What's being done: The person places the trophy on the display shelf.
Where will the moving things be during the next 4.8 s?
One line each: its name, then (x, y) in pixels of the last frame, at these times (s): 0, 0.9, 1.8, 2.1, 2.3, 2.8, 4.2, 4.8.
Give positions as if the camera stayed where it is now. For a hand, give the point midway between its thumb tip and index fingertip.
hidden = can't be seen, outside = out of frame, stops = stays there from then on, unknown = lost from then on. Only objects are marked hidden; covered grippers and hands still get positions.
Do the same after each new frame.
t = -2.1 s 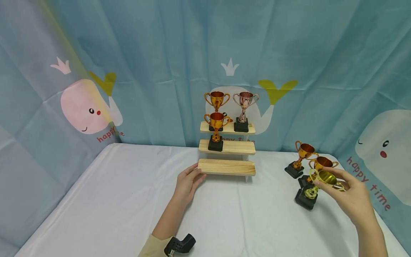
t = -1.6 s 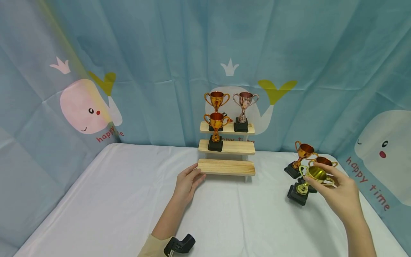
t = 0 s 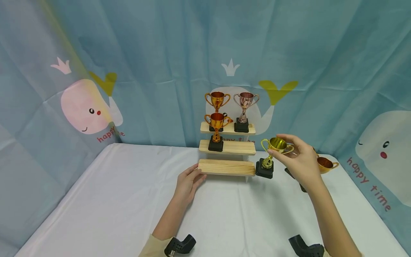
yellow-gold trophy with black base: (270, 156) (258, 138) (247, 134) stops
right hand: (271, 144) (257, 124) (243, 119) (241, 119) (241, 119) (241, 118) (260, 134) (269, 144)

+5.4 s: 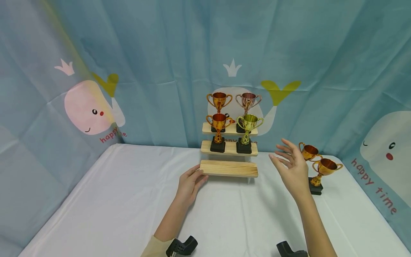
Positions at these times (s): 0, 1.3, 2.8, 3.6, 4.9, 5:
copper-orange trophy with black base: (320, 176) (320, 176) (319, 176) (320, 175) (298, 168) (295, 168)
right hand: (275, 147) (322, 148) (325, 165) (326, 161) (300, 156) (297, 156)

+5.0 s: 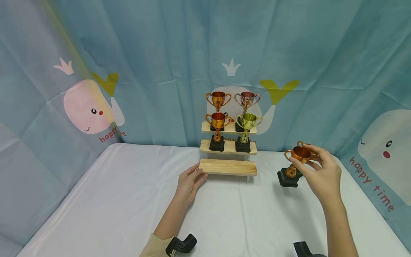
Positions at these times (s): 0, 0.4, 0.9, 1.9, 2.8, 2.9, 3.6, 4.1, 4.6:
copper-orange trophy with black base: (293, 166) (284, 166) (275, 168) (243, 164) (221, 156) (219, 155) (217, 152) stops
right hand: (296, 154) (286, 154) (277, 154) (241, 151) (215, 143) (214, 142) (211, 139) (209, 139) (216, 140)

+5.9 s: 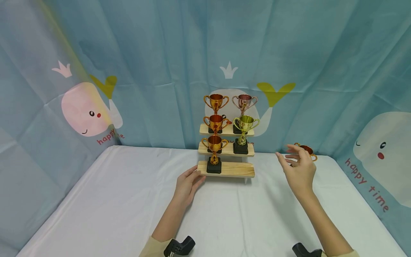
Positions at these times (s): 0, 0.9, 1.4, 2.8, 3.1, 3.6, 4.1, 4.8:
copper-orange trophy with black base: (302, 156) (302, 156) (300, 162) (285, 161) (279, 162) (267, 160) (256, 159) (245, 157)
right hand: (280, 151) (306, 150) (305, 152) (287, 150) (281, 150) (268, 148) (255, 148) (243, 146)

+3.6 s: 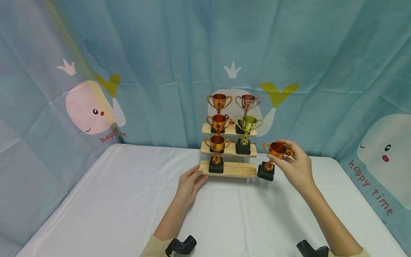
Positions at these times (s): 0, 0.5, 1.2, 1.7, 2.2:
copper-orange trophy with black base: (271, 161) (260, 160) (248, 158) (245, 157) (245, 156)
right hand: (271, 149) (258, 149) (246, 146) (241, 146) (241, 145)

